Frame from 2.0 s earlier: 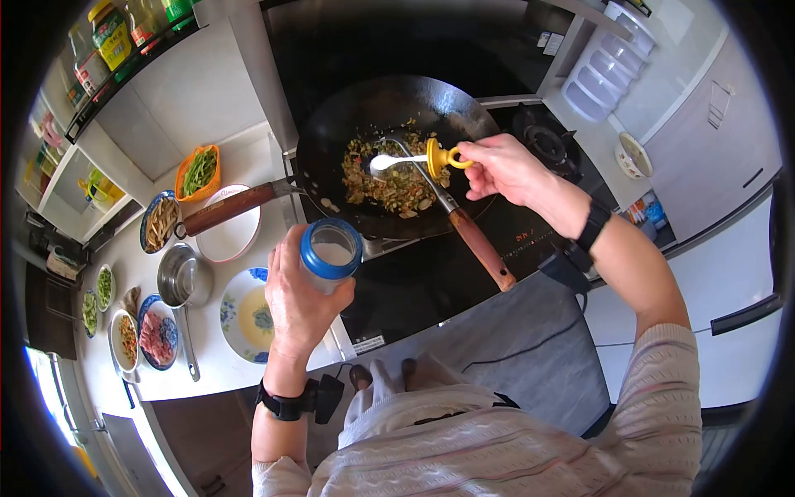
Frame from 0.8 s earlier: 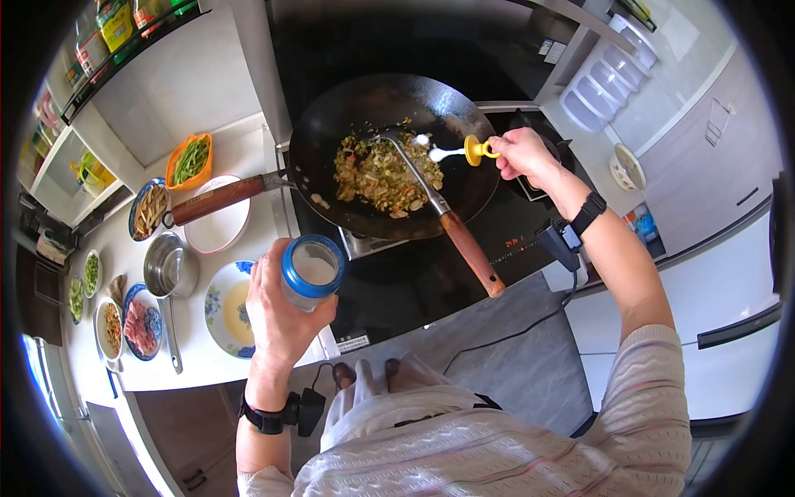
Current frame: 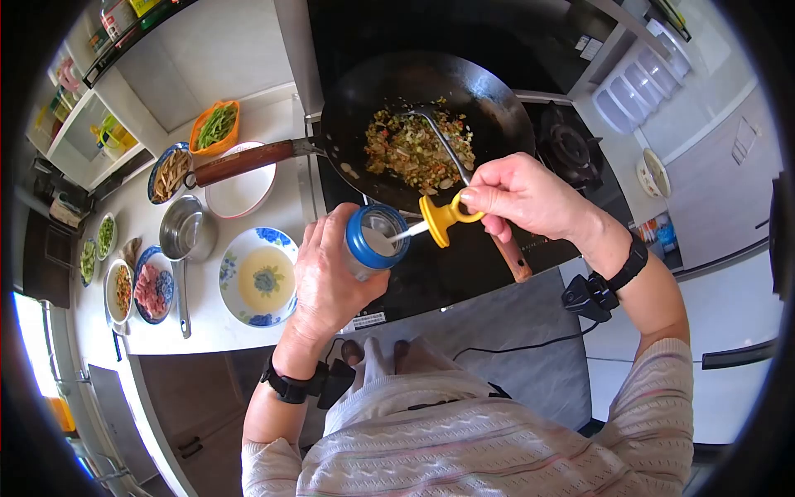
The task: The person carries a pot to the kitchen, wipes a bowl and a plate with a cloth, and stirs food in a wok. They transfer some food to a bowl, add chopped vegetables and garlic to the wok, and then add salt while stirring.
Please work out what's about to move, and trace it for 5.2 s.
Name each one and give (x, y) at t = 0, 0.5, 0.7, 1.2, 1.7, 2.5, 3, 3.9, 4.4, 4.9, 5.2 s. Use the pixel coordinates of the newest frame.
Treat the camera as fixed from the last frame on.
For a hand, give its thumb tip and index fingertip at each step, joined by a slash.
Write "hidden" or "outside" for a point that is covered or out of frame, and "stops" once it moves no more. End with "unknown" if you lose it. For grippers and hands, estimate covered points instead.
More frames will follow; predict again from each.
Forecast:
clear salt jar with blue rim: (374, 242) (364, 234) (359, 242) (345, 312) (156, 280) (87, 160) stops
yellow ring-top lid with white spoon: (436, 220) (482, 143) (497, 138) (366, 296) (154, 250) (82, 149) hidden hidden (79, 146) stops
metal spatula with wooden handle: (466, 176) (466, 176) (466, 176) (466, 176) (466, 176) (466, 176) (466, 176) (476, 97) (502, 73) (446, 39) (435, 71)
left hand: (377, 270)/(354, 207) (372, 263)/(346, 205) (369, 272)/(341, 213) (356, 342)/(334, 267) (164, 310)/(152, 243) (95, 154)/(85, 161) (92, 164)/(93, 158) (153, 301)/(147, 281) (176, 256)/(167, 236) (198, 175)/(198, 161) (198, 175)/(197, 164)
right hand: (464, 196)/(476, 216) (516, 133)/(512, 156) (527, 130)/(529, 153) (385, 294)/(404, 277) (175, 274)/(152, 210) (284, 169)/(291, 153) (535, 202)/(532, 189) (523, 133)/(520, 116) (562, 49)/(556, 55) (500, 55)/(495, 46) (513, 92)/(501, 76)

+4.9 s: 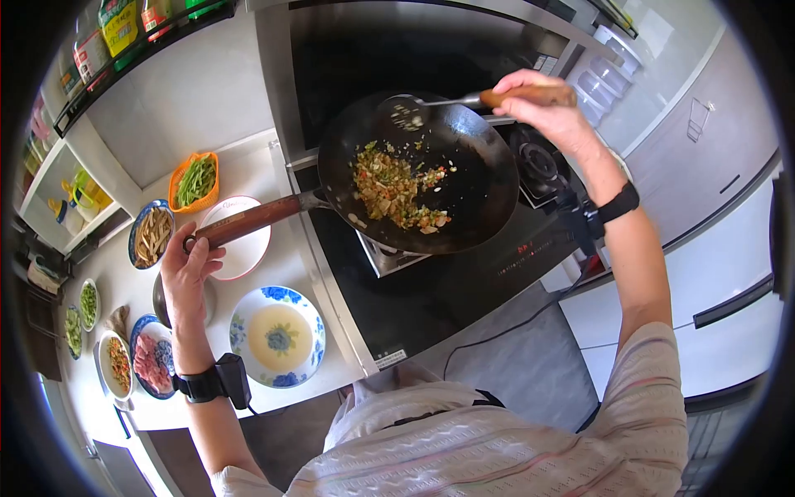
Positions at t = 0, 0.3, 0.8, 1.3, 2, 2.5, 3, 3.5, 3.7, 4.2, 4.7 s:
metal spatula with wooden handle: (472, 99) (474, 142) (471, 115) (498, 136) (523, 112) (487, 165) (516, 196) (507, 135) (495, 97) (495, 135) (475, 123)
right hand: (508, 107)/(501, 98) (534, 148)/(523, 135) (545, 80)/(529, 72) (556, 98)/(539, 90) (557, 85)/(552, 85) (555, 150)/(547, 148) (572, 189)/(566, 192) (555, 107)/(550, 109) (530, 97)/(525, 91) (571, 126)/(557, 115) (528, 95)/(521, 99)

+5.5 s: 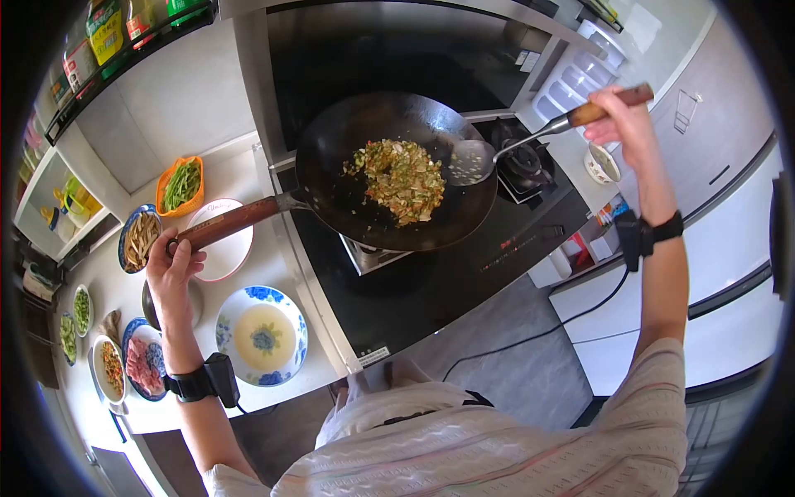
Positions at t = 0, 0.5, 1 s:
metal spatula with wooden handle: (550, 128) (478, 104) (492, 197)
right hand: (589, 97)/(587, 103) (513, 89)/(510, 85) (541, 182)/(536, 186)

